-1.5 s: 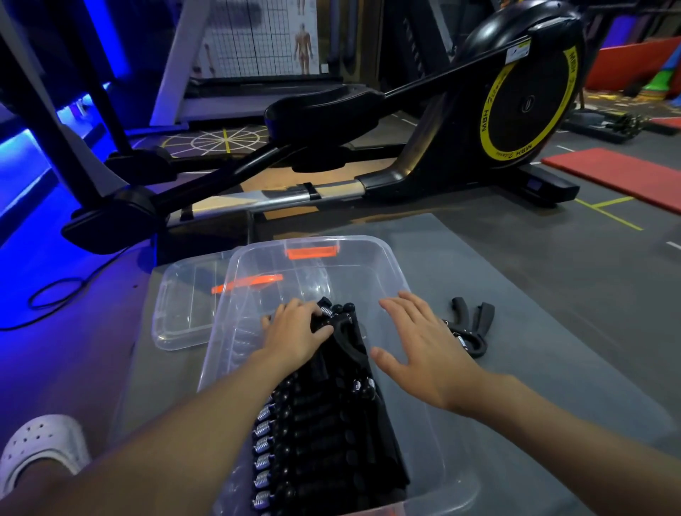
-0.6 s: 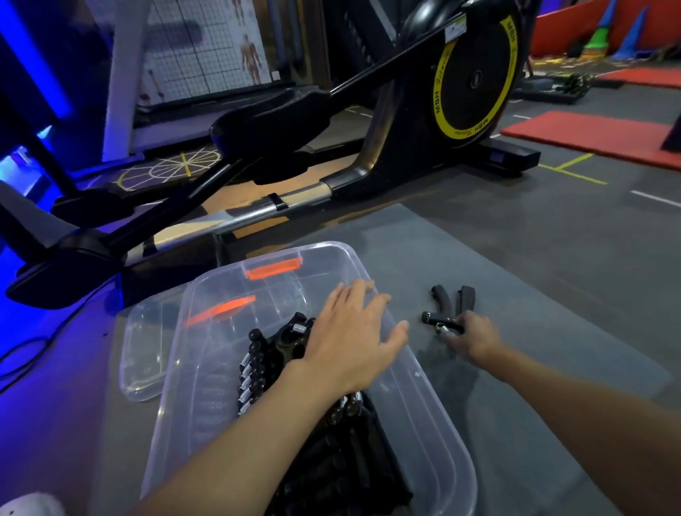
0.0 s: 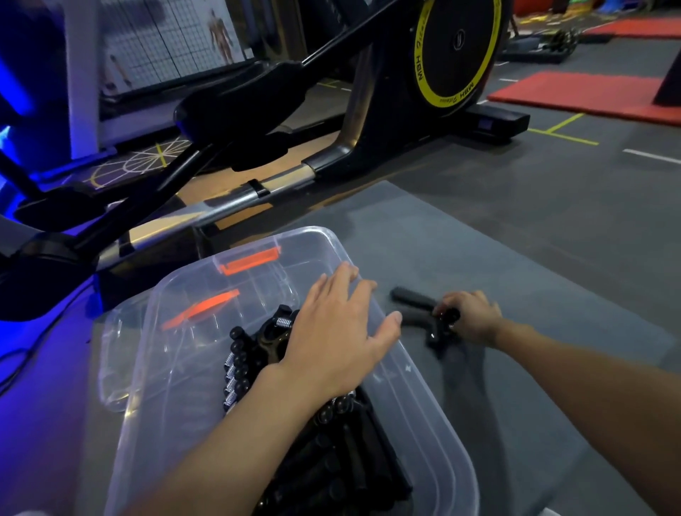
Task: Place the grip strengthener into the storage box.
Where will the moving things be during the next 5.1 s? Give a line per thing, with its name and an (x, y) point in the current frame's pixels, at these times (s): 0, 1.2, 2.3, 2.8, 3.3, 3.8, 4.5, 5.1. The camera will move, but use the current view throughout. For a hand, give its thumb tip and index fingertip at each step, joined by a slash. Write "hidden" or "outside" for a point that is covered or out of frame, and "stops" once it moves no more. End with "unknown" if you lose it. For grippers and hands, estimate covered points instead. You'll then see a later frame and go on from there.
black grip strengthener: (428, 316) (444, 334) outside (276, 509) (313, 482) (314, 505) (322, 486) (315, 464)
left hand: (397, 309)/(376, 278) (396, 308)/(378, 277) (269, 363)/(263, 320) (269, 398)/(271, 386) (305, 435)/(295, 391) (359, 465)/(345, 381) (363, 415)/(359, 380) (341, 366)/(336, 337)
right hand: (455, 324)/(433, 312) (421, 367)/(465, 310) outside/(305, 327) outside/(291, 351) (348, 381)/(344, 315) stops

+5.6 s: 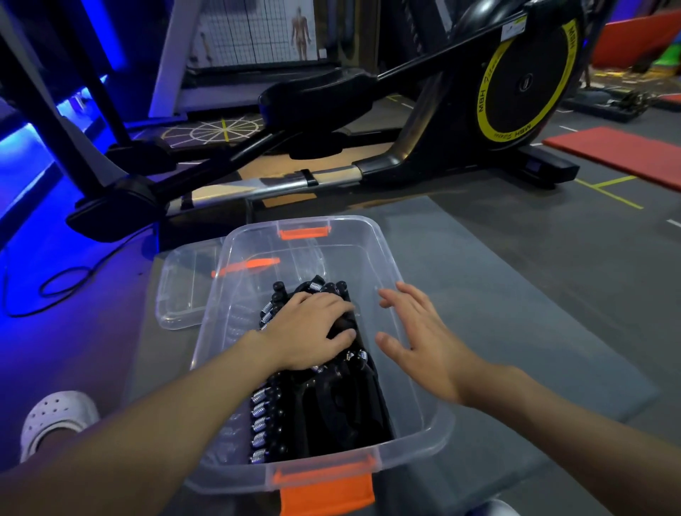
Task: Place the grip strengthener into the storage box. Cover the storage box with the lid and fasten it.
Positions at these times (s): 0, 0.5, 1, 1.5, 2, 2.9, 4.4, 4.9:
clear plastic lid with orange handle: (245, 273) (245, 273) (245, 273) (245, 273) (245, 273) (245, 273) (237, 270) (153, 256)
clear storage box with orange latches: (317, 357) (316, 349) (327, 343) (332, 337) (332, 338) (339, 339) stops
left hand: (354, 329)/(354, 304) (255, 321)/(271, 321) (252, 305)/(278, 309) (266, 294)/(287, 288) (271, 299)/(288, 283) (270, 297)/(274, 276) (222, 308)/(219, 299) (167, 276)/(154, 289)
right hand: (376, 331)/(377, 288) (372, 336)/(389, 278) (372, 330)/(388, 269) (386, 312)/(400, 272) (331, 305)/(355, 261) (326, 272)/(339, 240) (218, 263)/(238, 226) (229, 255)/(246, 234)

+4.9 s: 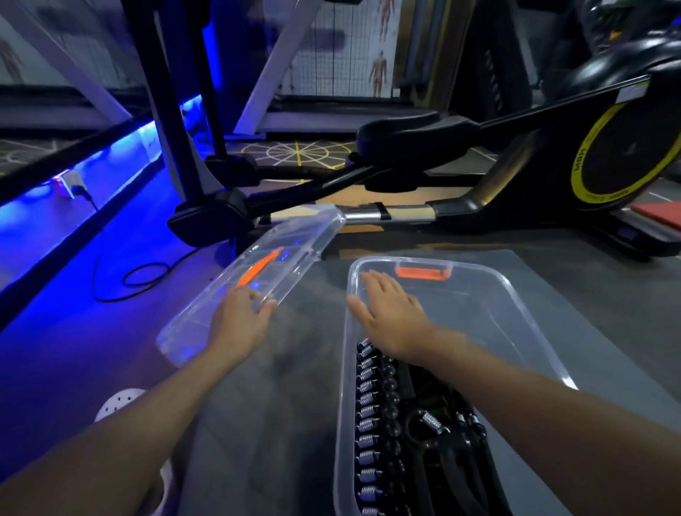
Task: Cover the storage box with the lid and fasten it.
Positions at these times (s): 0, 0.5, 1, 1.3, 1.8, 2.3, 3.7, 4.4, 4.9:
clear plastic lid with orange handle: (259, 277) (394, 299) (432, 374) (446, 372) (468, 387) (481, 409) (481, 405) (468, 387) (469, 389)
clear storage box with orange latches: (452, 394) (452, 394) (452, 394) (452, 394) (452, 394) (452, 394) (452, 394) (434, 413) (442, 417)
left hand: (272, 300)/(258, 311) (458, 326)/(421, 350) (423, 375)/(416, 348) (441, 392)/(436, 359) (451, 442)/(450, 413) outside/(465, 467) outside/(468, 504) outside/(386, 432) (437, 461)/(411, 404)
right hand: (349, 294)/(361, 272) (488, 267)/(476, 289) (513, 322)/(520, 319) (528, 359)/(534, 324) (530, 446)/(514, 389) outside/(486, 479) (536, 494)/(536, 481) (534, 422)/(546, 420) (570, 365)/(602, 374)

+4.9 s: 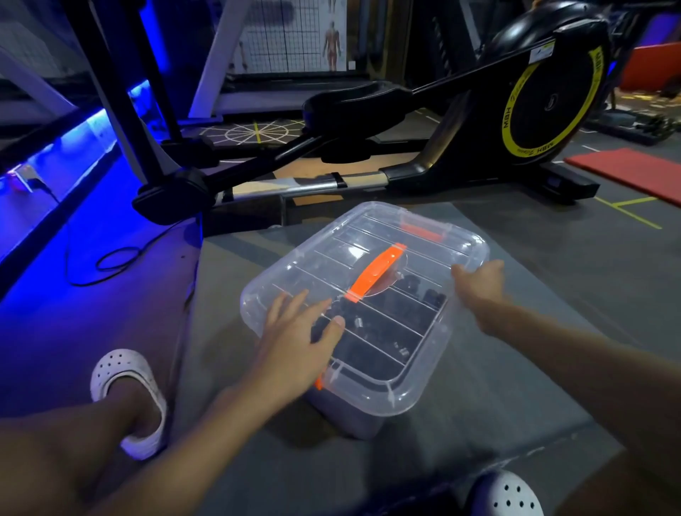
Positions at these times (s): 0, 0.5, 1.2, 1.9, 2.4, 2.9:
left hand: (340, 317)/(333, 297) (334, 310)/(325, 292) (436, 287)/(425, 261) (456, 301)/(436, 266) (335, 283)/(323, 264) (306, 288)/(312, 294)
right hand: (454, 265)/(479, 271) (453, 228)/(460, 243) (501, 259)/(511, 282) (471, 260)/(475, 272) (476, 263)/(470, 258) (458, 254)/(458, 245)

